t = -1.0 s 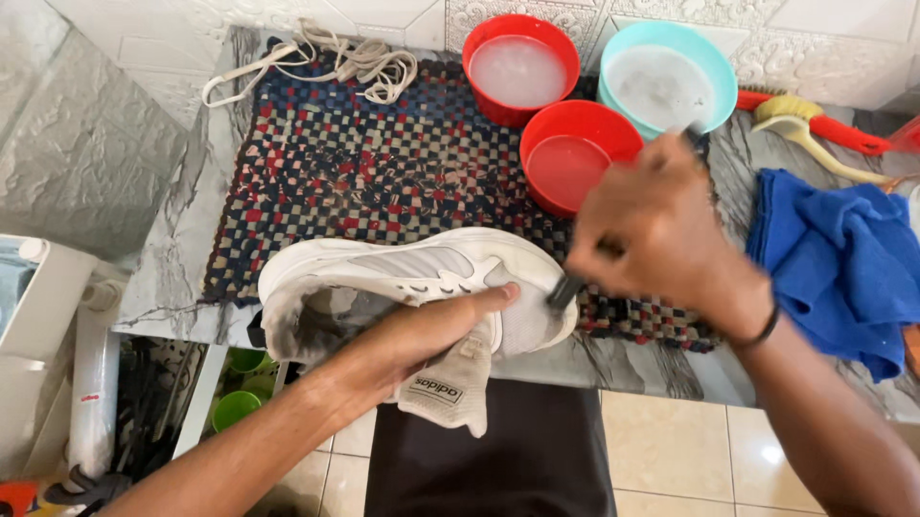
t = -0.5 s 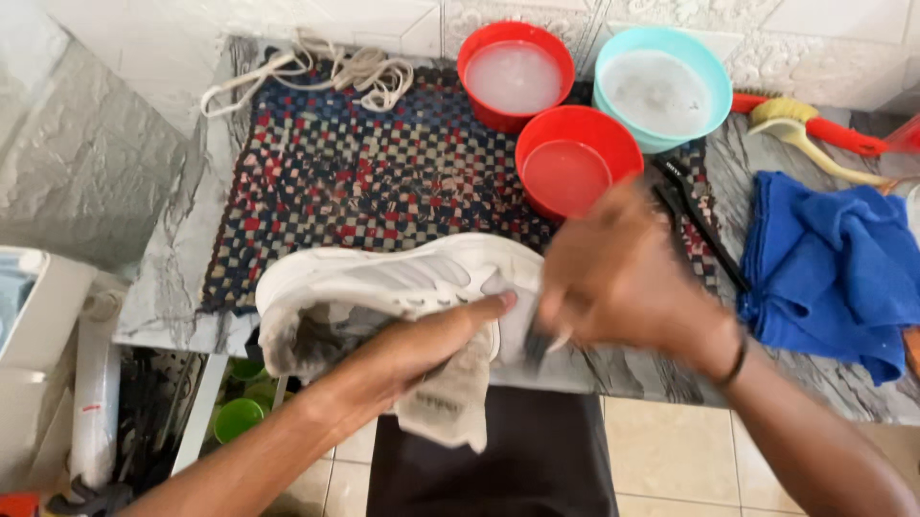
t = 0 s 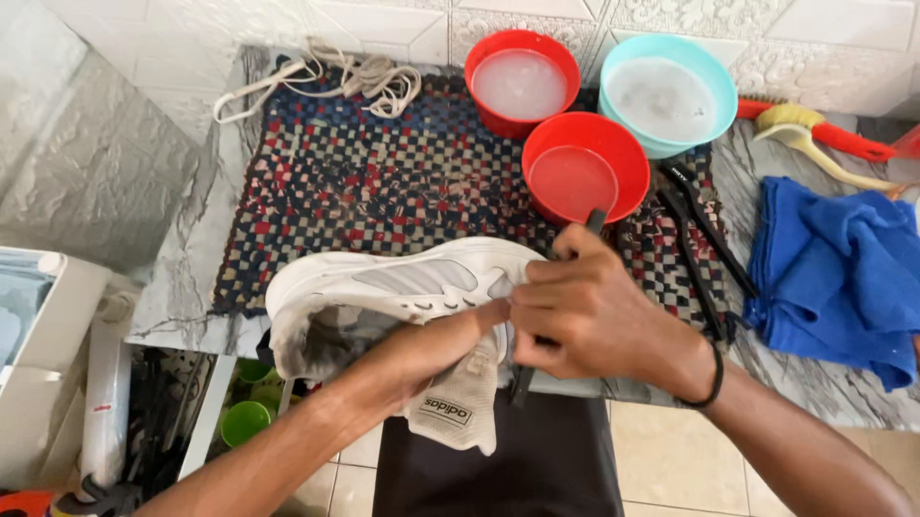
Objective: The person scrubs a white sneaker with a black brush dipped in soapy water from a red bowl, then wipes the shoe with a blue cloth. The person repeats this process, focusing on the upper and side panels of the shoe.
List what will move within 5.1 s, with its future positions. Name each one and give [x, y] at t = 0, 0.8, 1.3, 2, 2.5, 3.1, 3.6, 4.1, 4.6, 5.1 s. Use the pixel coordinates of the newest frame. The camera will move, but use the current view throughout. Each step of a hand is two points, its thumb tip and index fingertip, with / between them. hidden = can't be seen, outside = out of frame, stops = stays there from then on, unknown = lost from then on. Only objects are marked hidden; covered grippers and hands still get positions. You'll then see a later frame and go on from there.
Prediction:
white Adidas sneaker: [420, 299] [426, 291] [423, 290] [429, 292] [421, 293] [422, 292] [426, 293] [421, 327] [421, 321] [424, 312]
small black scrubbing brush: [552, 316] [613, 229] [589, 246] [610, 256] [556, 299] [604, 223] [591, 250] [548, 295] [569, 254] [587, 200]
left hand: [526, 298]/[524, 321] [522, 303]/[520, 331] [525, 298]/[531, 307] [526, 295]/[541, 313] [522, 293]/[530, 315] [521, 293]/[512, 313] [500, 254]/[509, 261] [488, 294]/[509, 267] [484, 290]/[492, 260] [484, 285]/[495, 272]
right hand: [545, 287]/[559, 299] [533, 269]/[562, 277] [563, 243]/[584, 279] [584, 251]/[596, 284] [539, 276]/[563, 282] [551, 254]/[562, 272] [563, 239]/[578, 270] [539, 268]/[546, 305] [527, 254]/[558, 289] [541, 225]/[553, 257]

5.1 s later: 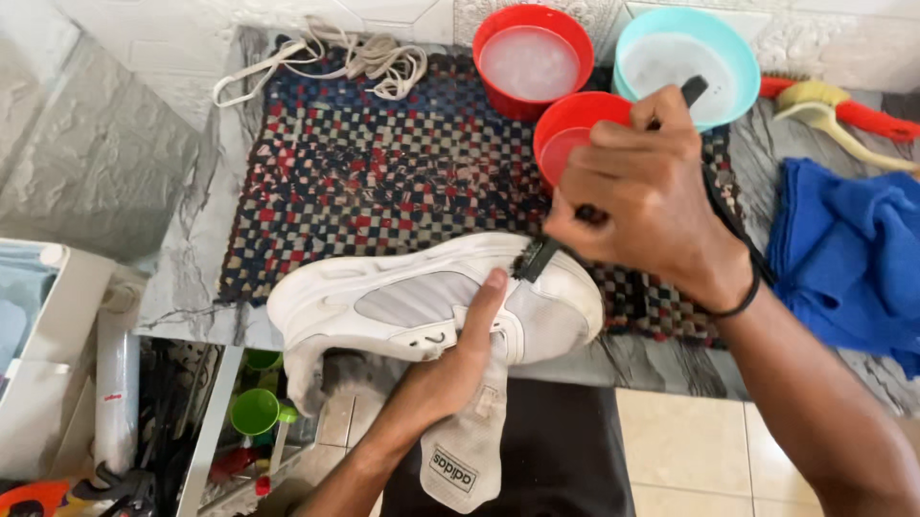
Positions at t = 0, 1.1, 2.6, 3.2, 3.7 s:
white Adidas sneaker: [434, 307] [441, 313] [406, 332] [414, 352] [431, 341]
small black scrubbing brush: [601, 194] [753, 56] [593, 43] [627, 56] [643, 160]
left hand: [496, 280]/[505, 267] [472, 270]/[473, 251] [429, 295]/[449, 258] [448, 316]/[471, 263] [475, 298]/[478, 253]
right hand: [553, 219]/[565, 252] [775, 71]/[749, 48] [606, 57]/[602, 58] [641, 73]/[637, 64] [663, 175]/[652, 165]

